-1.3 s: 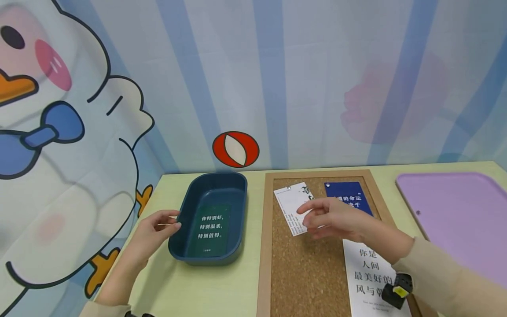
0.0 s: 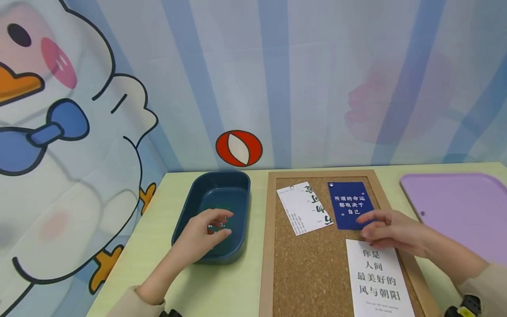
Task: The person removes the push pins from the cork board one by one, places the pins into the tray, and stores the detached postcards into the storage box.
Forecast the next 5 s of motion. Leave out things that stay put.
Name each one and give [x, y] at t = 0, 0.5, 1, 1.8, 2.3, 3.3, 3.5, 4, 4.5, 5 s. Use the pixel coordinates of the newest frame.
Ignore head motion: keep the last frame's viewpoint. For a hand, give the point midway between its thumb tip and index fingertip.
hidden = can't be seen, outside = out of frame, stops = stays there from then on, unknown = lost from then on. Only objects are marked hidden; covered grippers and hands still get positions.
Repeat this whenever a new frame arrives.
left hand: [234, 219] [258, 233] [288, 258] [354, 286] [363, 290] [365, 295] stops
right hand: [351, 222] [360, 227] [364, 235] [360, 239] stops

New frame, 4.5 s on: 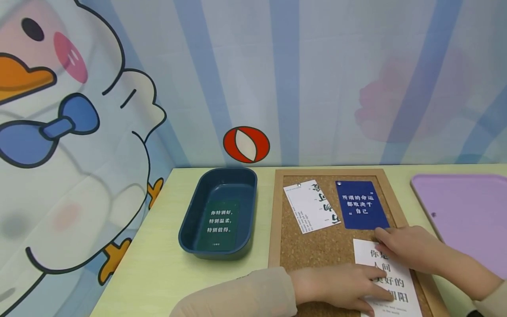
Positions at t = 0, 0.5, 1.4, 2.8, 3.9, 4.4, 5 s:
silver push pin: hidden hidden hidden hidden hidden [375, 243] [386, 232]
right hand: [368, 239] [368, 240] [367, 240] [367, 239] [364, 240] [367, 237] [377, 229]

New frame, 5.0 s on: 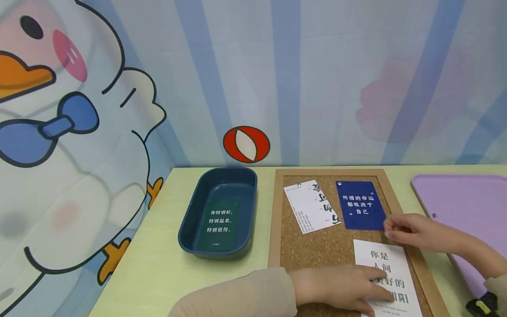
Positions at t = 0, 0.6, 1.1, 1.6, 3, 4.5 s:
silver push pin: [387, 232] [401, 226] [424, 216] [434, 218] [439, 217] hidden
left hand: [372, 297] [373, 296] [373, 296] [372, 296] [373, 296] [364, 274]
right hand: [378, 230] [390, 220] [412, 212] [419, 212] [426, 216] [389, 222]

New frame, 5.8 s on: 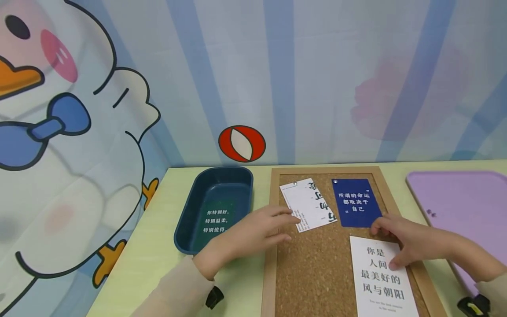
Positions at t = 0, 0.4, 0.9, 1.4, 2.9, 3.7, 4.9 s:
large white postcard with four lines of Chinese text: [383, 278] [383, 278] [383, 278] [383, 278] [383, 285] [380, 286] [372, 281]
left hand: [293, 225] [264, 212] [219, 203] [197, 203] [192, 205] stops
right hand: [368, 243] [368, 243] [368, 244] [367, 246] [370, 255] [369, 254] [367, 246]

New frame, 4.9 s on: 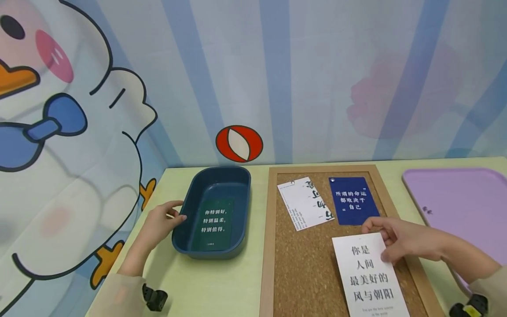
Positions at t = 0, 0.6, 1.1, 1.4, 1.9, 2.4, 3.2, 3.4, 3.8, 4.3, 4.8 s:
large white postcard with four lines of Chinese text: [369, 278] [366, 275] [358, 275] [352, 271] [339, 259] [324, 249] [306, 234] [299, 229] [288, 223] [275, 216] hidden
right hand: [364, 243] [358, 246] [351, 242] [345, 238] [336, 228] [324, 222] [309, 208] [304, 204] [294, 199] [283, 193] unknown

